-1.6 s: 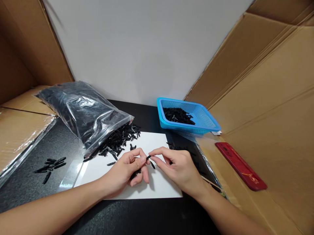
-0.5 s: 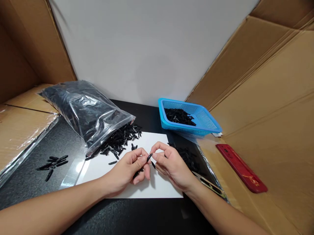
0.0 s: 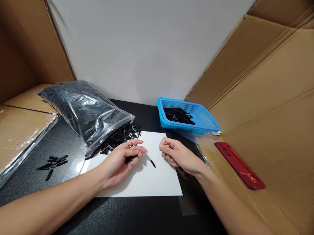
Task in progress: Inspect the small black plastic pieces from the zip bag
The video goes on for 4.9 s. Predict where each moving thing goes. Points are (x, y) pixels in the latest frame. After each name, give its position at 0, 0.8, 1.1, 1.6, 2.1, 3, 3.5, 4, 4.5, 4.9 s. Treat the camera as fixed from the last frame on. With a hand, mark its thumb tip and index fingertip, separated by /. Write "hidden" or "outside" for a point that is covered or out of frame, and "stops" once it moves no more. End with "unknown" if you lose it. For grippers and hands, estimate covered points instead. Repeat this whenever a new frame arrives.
small black plastic piece: (153, 163) (159, 154) (155, 153) hidden hidden hidden hidden hidden hidden hidden
handful of black plastic pieces: (130, 159) (135, 157) (136, 160) (140, 162) (136, 161) (137, 154) (136, 155) (135, 155) (135, 153) (134, 153)
handful of black plastic pieces: hidden hidden hidden (164, 157) (165, 151) (171, 154) (165, 158) (164, 156) (166, 152) (167, 151)
left hand: (140, 152)/(141, 143) (147, 155)/(149, 152) (150, 152)/(151, 160) (145, 151)/(154, 155) (148, 149)/(143, 157) (149, 156)/(149, 151) (150, 155)/(148, 154) (148, 157)/(148, 151) (145, 153)/(146, 150) (149, 151)/(146, 152)
right hand: (156, 146)/(165, 151) (155, 146)/(161, 147) (152, 147)/(154, 151) (153, 143)/(158, 154) (151, 147)/(149, 148) (153, 150)/(152, 150) (156, 144)/(160, 152) (148, 154)/(146, 154) (152, 150)/(149, 151) (153, 147)/(155, 153)

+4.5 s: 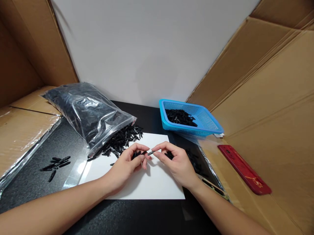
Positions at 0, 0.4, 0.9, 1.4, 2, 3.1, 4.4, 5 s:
left hand: (148, 155)/(149, 152) (151, 153)/(148, 154) (151, 154)/(149, 153) (150, 156)/(149, 157) (150, 155)/(147, 154) (148, 150)/(147, 154) (152, 153)/(148, 164) (151, 154)/(152, 153)
right hand: (155, 152)/(151, 153) (155, 149)/(157, 155) (163, 144)/(167, 153) (153, 155)/(150, 155) (155, 150)/(160, 157) (154, 152)/(151, 153) (153, 153)/(152, 154) (155, 151)/(155, 154)

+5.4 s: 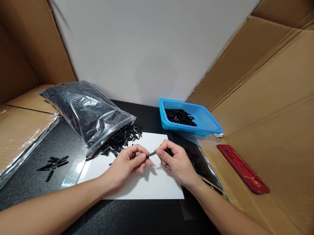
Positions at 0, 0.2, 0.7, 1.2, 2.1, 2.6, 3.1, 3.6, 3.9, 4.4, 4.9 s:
handful of black plastic pieces: (135, 156) (135, 155) (133, 154) (135, 154) (135, 155) (135, 155) (142, 158) (142, 157) (143, 157) (144, 152) (148, 151)
handful of black plastic pieces: (169, 153) (171, 159) (166, 158) (170, 153) (168, 157) (166, 155) (169, 153) (166, 160) (167, 161) (170, 155) (169, 159)
left hand: (150, 152)/(148, 156) (149, 151)/(149, 153) (146, 150)/(147, 152) (149, 151)/(148, 153) (150, 154)/(149, 151) (149, 152)/(148, 152) (149, 157)/(152, 149) (151, 159)/(148, 139) (153, 160)/(145, 137) (146, 154)/(150, 151) (148, 155)/(148, 151)
right hand: (155, 149)/(158, 156) (162, 144)/(165, 152) (150, 156)/(147, 156) (156, 147)/(157, 154) (155, 148)/(158, 151) (152, 153)/(152, 157) (157, 146)/(161, 153) (150, 160)/(145, 160) (150, 160)/(146, 161) (155, 152)/(153, 156) (159, 146)/(162, 154)

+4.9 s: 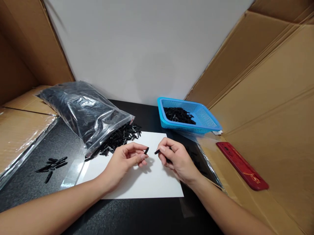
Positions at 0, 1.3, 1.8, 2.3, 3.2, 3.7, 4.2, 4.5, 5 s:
handful of black plastic pieces: (167, 158) (167, 147) (166, 151) (170, 152) (169, 162) (163, 162) (180, 106) hidden hidden
right hand: (158, 146)/(161, 153) (154, 142)/(160, 149) (151, 147)/(158, 151) (153, 147)/(159, 153) (154, 156)/(160, 164) (146, 161)/(151, 168) (172, 104)/(173, 104) (176, 107)/(175, 104) (181, 70)/(183, 70)

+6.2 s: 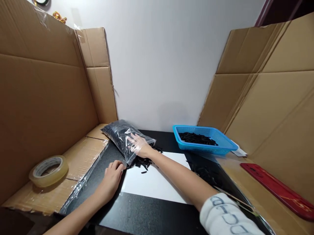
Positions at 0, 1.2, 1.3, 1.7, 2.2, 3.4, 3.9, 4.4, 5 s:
clear zip bag of black pieces: (125, 138) (131, 140) stops
small cluster of black plastic pieces: hidden hidden hidden (128, 170) (128, 165) hidden (108, 170) (112, 164) (118, 157)
heap of black plastic pieces: (145, 161) (149, 162) (149, 163) (150, 163) (160, 155) (159, 158) (155, 157) (158, 153) (162, 153)
left hand: (121, 170)/(126, 170) (147, 173)/(142, 183) (137, 173)/(131, 182) (132, 168)/(130, 166) (131, 166)/(133, 166) (124, 170)/(124, 173) (106, 153)/(113, 157) (121, 159)/(123, 160) (168, 171)/(169, 157)
right hand: (129, 147)/(127, 137) (154, 162)/(148, 159) (154, 161)/(149, 158) (153, 171)/(148, 162) (145, 161)/(144, 164) (130, 172)/(131, 172) (154, 170)/(152, 172) (149, 165)/(147, 163) (168, 171)/(166, 165)

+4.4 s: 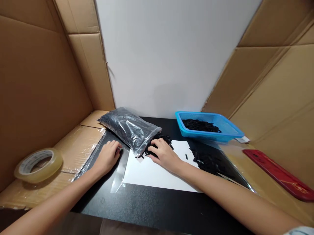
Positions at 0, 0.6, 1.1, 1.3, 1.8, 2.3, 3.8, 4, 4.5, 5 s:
small cluster of black plastic pieces: (109, 158) (115, 150) stops
heap of black plastic pieces: (159, 142) (164, 143) (164, 140) (163, 139) (163, 136) (164, 132) stops
handful of black plastic pieces: hidden hidden hidden hidden hidden hidden (158, 148) (157, 148) (155, 143) (154, 142)
left hand: (118, 150)/(121, 152) (170, 161)/(171, 147) (165, 154)/(170, 141) (161, 152)/(167, 139) (159, 150)/(167, 141) (146, 107)/(145, 108) (158, 141)/(162, 141) (159, 140)/(163, 141) (167, 140)/(166, 141) (167, 140)/(166, 141)
right hand: (150, 155)/(147, 153) (170, 161)/(168, 155) (183, 148)/(177, 147) (189, 147)/(184, 148) (188, 146)/(183, 145) (156, 102)/(159, 106) (160, 149)/(157, 148) (163, 145)/(161, 146) (169, 140)/(168, 139) (169, 140)/(168, 139)

